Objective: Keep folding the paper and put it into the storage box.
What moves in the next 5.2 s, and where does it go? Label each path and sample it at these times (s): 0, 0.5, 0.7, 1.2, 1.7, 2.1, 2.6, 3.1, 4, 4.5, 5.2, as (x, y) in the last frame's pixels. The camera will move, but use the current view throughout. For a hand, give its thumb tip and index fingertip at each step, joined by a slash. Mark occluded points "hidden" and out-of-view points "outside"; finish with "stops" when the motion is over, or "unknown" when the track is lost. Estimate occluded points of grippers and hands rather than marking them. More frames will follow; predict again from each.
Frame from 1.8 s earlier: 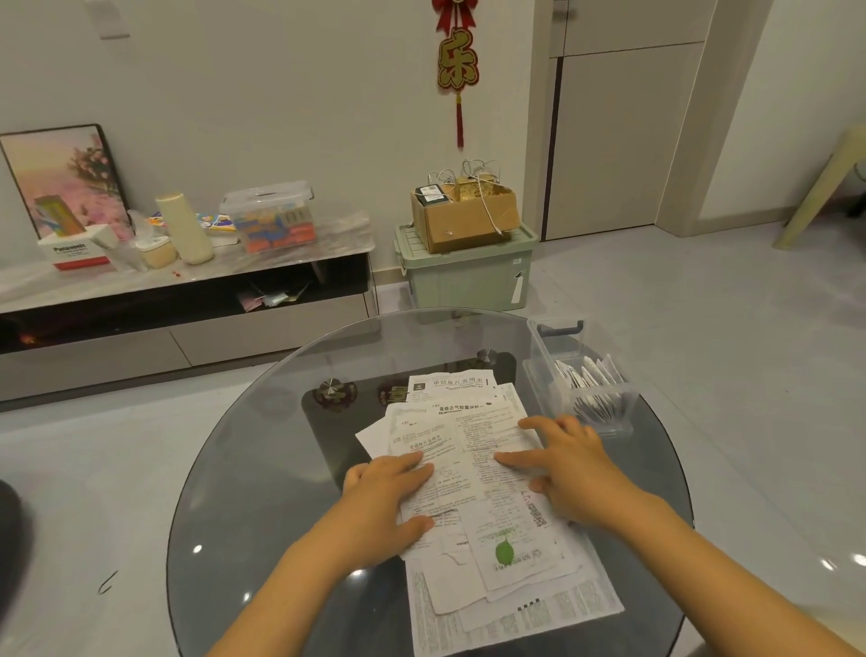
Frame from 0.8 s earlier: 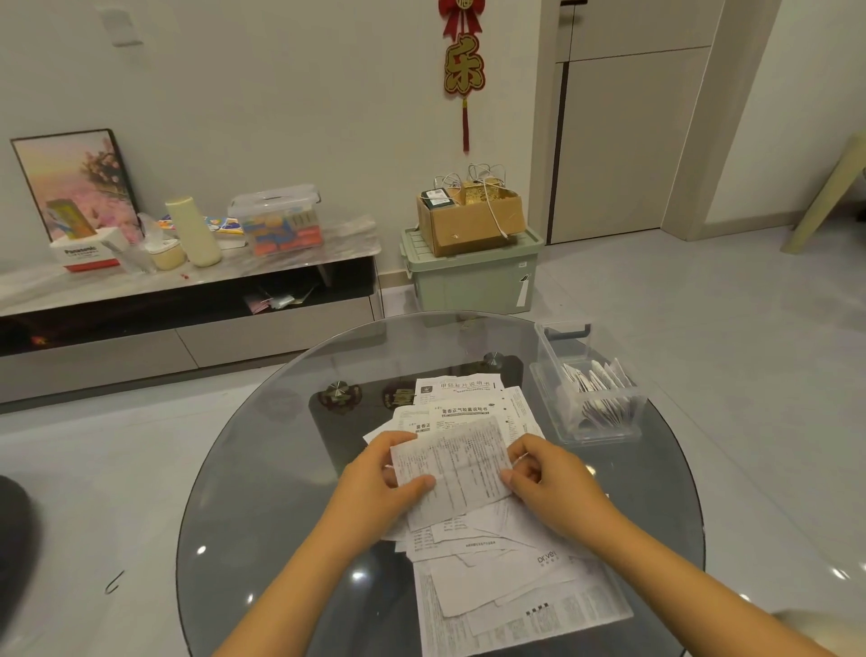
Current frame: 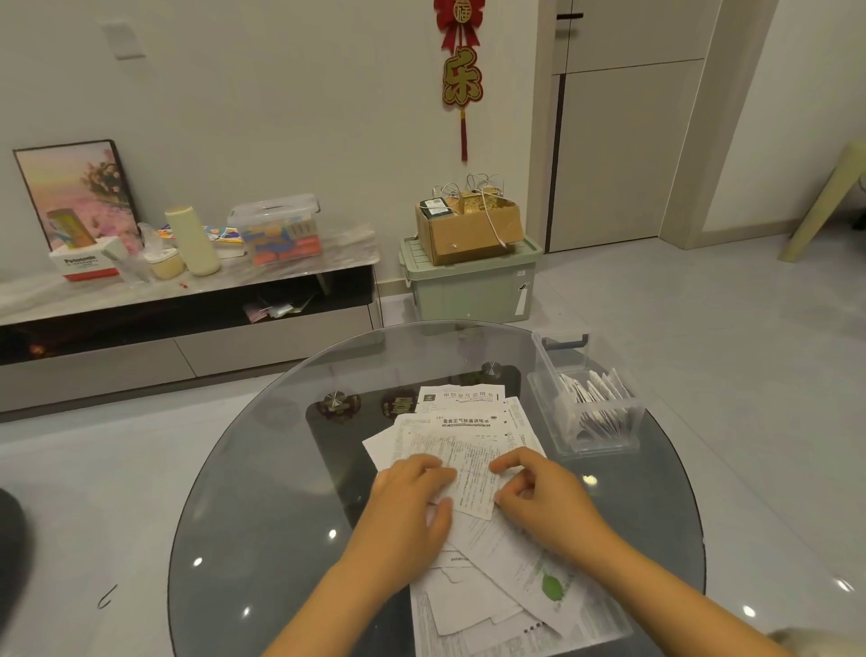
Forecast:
densely printed double-sided leaflet: (459, 475) (447, 465) (460, 463) (460, 476) (460, 475) (461, 491) (466, 485) (464, 479) (587, 366) (627, 349) (620, 385)
left hand: (454, 488)/(458, 449) (461, 478)/(473, 458) (445, 466)/(462, 457) (443, 486)/(456, 467) (454, 493)/(462, 466) (461, 476)/(464, 472) (453, 480)/(462, 458) (468, 479)/(472, 459) (570, 348)/(584, 348) (609, 374)/(633, 382) (606, 381)/(631, 357)
right hand: (499, 490)/(488, 470) (490, 475)/(471, 458) (487, 479)/(463, 462) (481, 479)/(469, 474) (469, 496)/(463, 463) (474, 486)/(481, 493) (474, 472)/(465, 462) (470, 468)/(468, 467) (603, 360)/(594, 367) (647, 352)/(645, 354) (636, 360)/(632, 368)

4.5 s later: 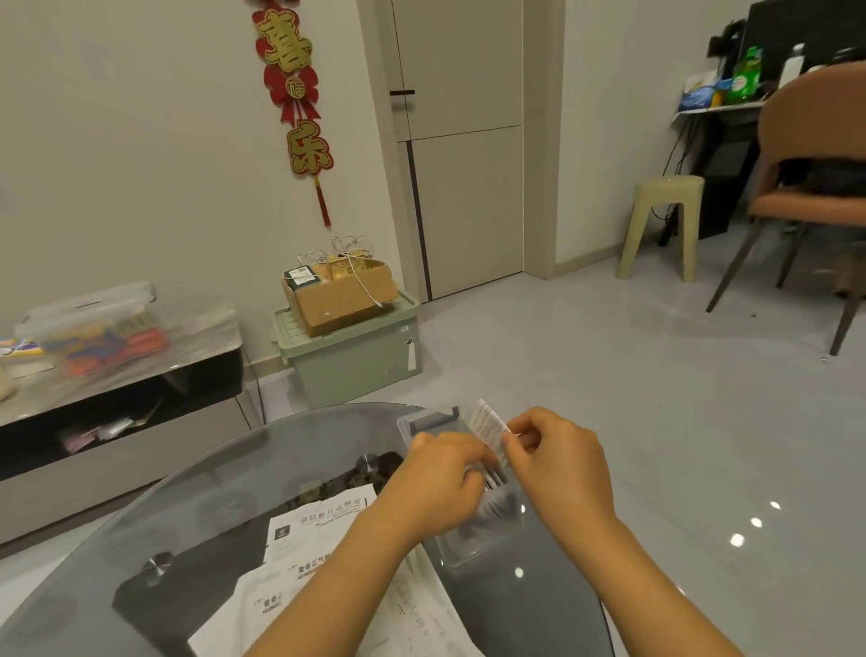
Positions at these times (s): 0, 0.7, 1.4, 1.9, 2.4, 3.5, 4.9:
densely printed double-sided leaflet: (490, 428) (494, 468) (496, 477) hidden hidden hidden hidden
left hand: (477, 463)/(506, 461) (475, 473)/(498, 433) (479, 472)/(503, 459) (482, 465)/(504, 462) (427, 527)/(453, 500) outside outside
right hand: (509, 429)/(509, 430) (502, 438)/(503, 444) (511, 455)/(496, 457) (511, 455)/(498, 456) (461, 534)/(451, 516) outside outside

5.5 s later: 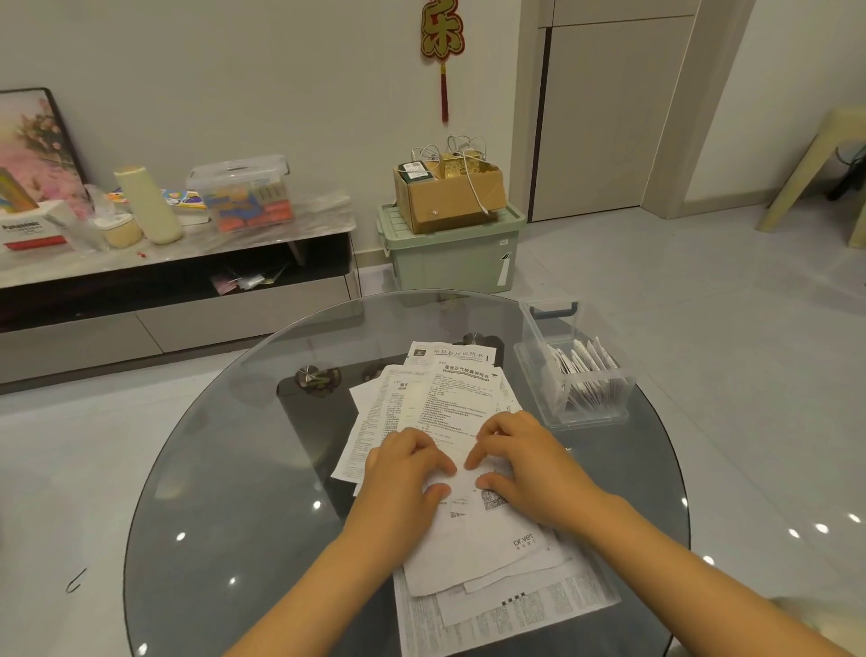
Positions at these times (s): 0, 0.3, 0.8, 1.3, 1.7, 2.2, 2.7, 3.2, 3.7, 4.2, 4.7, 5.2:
white leaflet with green leaf logo: (461, 484) (461, 476) (467, 453) (532, 371) (590, 331) (612, 340) (599, 355) (608, 347) (607, 366) hidden hidden hidden
left hand: (451, 476)/(460, 458) (467, 474)/(465, 453) (455, 431)/(465, 435) (523, 336)/(535, 342) (578, 324)/(586, 308) (606, 353)/(610, 365) (583, 355)/(604, 363) (600, 349)/(601, 361) (596, 349)/(615, 337) (602, 350)/(618, 355) (550, 357)/(580, 339) (458, 488)/(468, 417)
right hand: (471, 472)/(457, 454) (464, 477)/(455, 454) (488, 430)/(489, 438) (561, 358)/(550, 350) (624, 328)/(609, 313) (630, 334)/(620, 318) (617, 338)/(603, 327) (623, 332)/(614, 324) (635, 344)/(620, 355) (648, 347)/(623, 348) (600, 356)/(583, 346) (499, 449)/(481, 429)

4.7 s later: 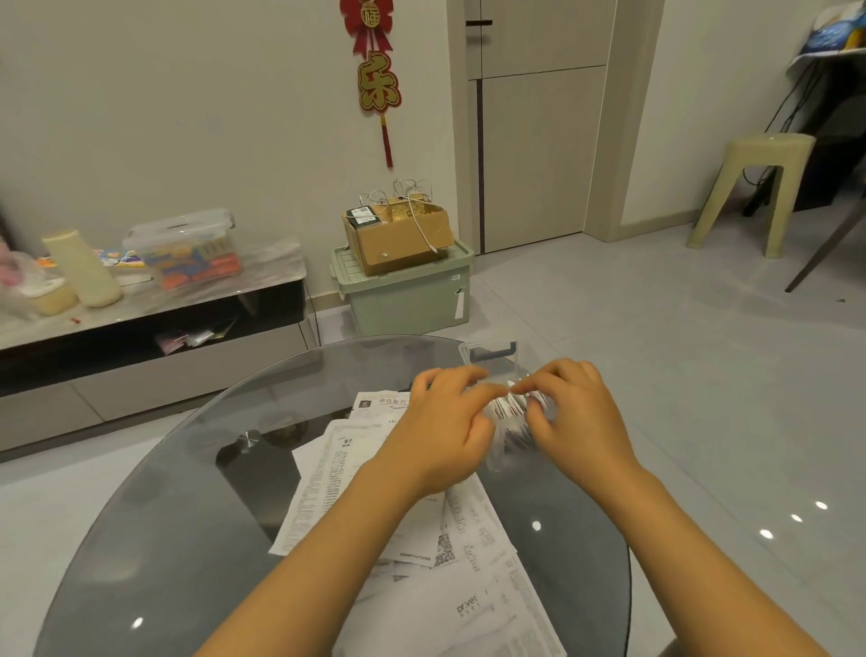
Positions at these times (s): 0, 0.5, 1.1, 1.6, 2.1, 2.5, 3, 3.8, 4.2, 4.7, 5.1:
white leaflet with black heading and blank back: (422, 531) (422, 531) (370, 523) (371, 537) (376, 535) (376, 541) (371, 547) (393, 568) (386, 581) (363, 553) (370, 555)
left hand: (476, 408)/(508, 384) (399, 552)/(407, 473) (395, 573)/(393, 515) (397, 543)/(376, 490) (398, 548)/(383, 460) (411, 555)/(409, 500) (394, 529)/(390, 482) (385, 538)/(404, 532) (406, 567)/(414, 541) (408, 562)/(406, 513) (403, 557)/(398, 501)
right hand: (529, 398)/(513, 390) (437, 505)/(420, 485) (417, 553)/(414, 549) (413, 476)/(415, 466) (415, 542)/(405, 447) (423, 540)/(406, 511) (408, 518)/(395, 480) (442, 568)/(412, 515) (435, 565)/(423, 556) (398, 551)/(394, 508) (405, 544)/(394, 529)

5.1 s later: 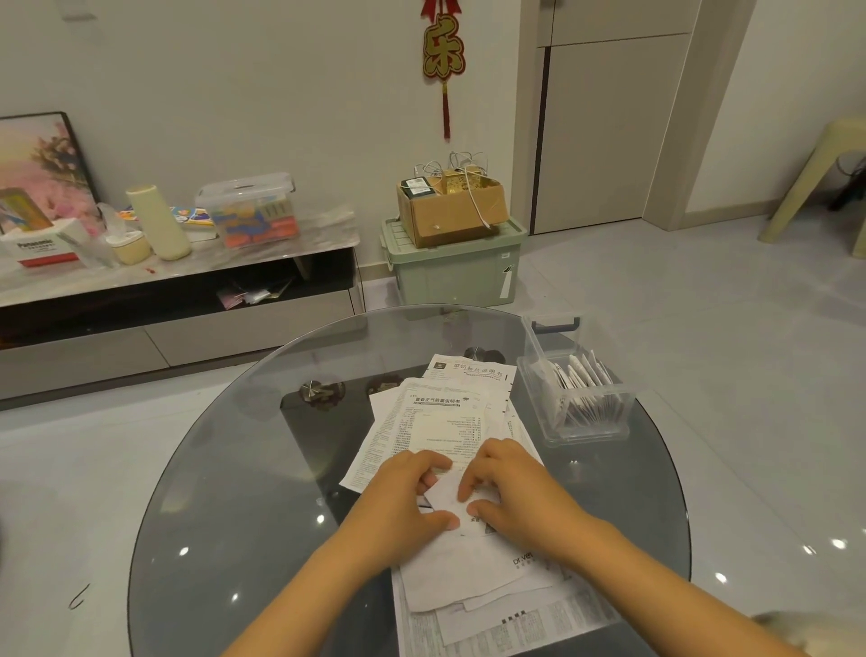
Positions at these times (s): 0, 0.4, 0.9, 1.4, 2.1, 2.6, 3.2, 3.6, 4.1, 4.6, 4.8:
white leaflet with black heading and blank back: (451, 494) (462, 483) (531, 381) (598, 341) (620, 351) (608, 373) hidden hidden hidden hidden hidden
cream leaflet with blue stripe: (445, 436) (445, 436) (445, 436) (445, 436) (445, 436) (445, 436) (445, 436) (445, 436) (445, 436) (450, 473) (450, 470)
left hand: (459, 511)/(455, 458) (448, 457)/(454, 430) (526, 358)/(534, 356) (582, 329)/(593, 320) (604, 361)/(616, 376) (594, 357)/(612, 368) (594, 356)/(618, 349) (513, 400)/(541, 372) (450, 519)/(445, 446) (443, 509)/(449, 469) (441, 493)/(451, 483)
right hand: (461, 499)/(451, 484) (452, 505)/(454, 464) (537, 396)/(542, 402) (612, 344)/(611, 352) (631, 351)/(633, 358) (615, 358)/(616, 372) (615, 352)/(610, 350) (543, 405)/(537, 392) (468, 511)/(454, 462) (466, 524)/(454, 484) (472, 502)/(464, 491)

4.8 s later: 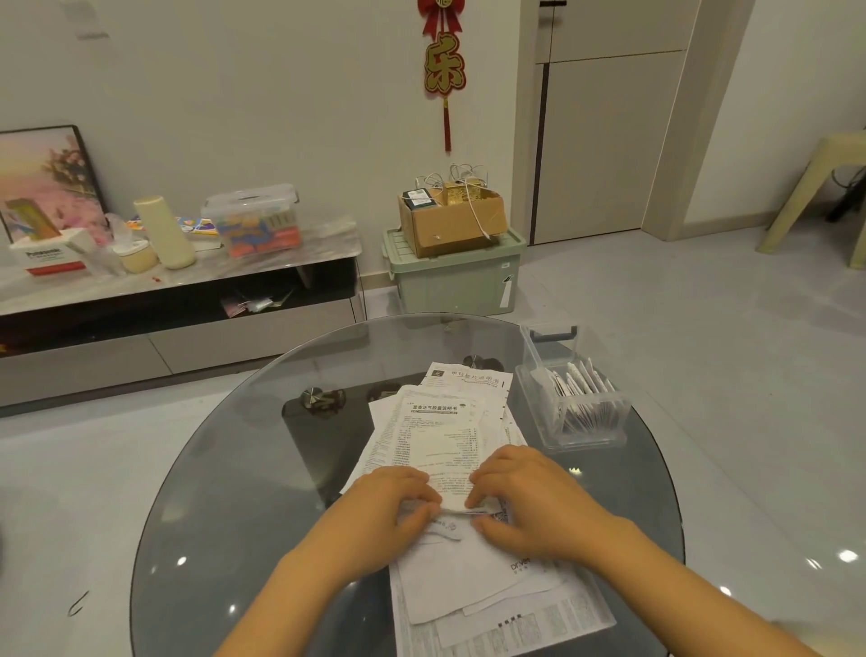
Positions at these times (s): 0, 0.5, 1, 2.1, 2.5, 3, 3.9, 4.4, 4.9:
cream leaflet with blue stripe: (447, 471) (455, 470) (457, 475) (443, 484) (451, 467) (509, 405) (626, 344) (604, 361) (596, 365)
left hand: (439, 497)/(449, 488) (447, 488)/(429, 423) (447, 482)/(440, 434) (446, 482)/(436, 438) (438, 460)/(431, 431) (488, 406)/(473, 382) (598, 367)/(616, 371) (587, 372)/(590, 386) (581, 370)/(602, 359)
right hand: (469, 506)/(462, 496) (460, 482)/(462, 417) (488, 472)/(469, 454) (463, 489)/(440, 459) (473, 464)/(459, 444) (512, 419)/(508, 395) (640, 358)/(629, 330) (626, 362)/(607, 348) (616, 360)/(598, 352)

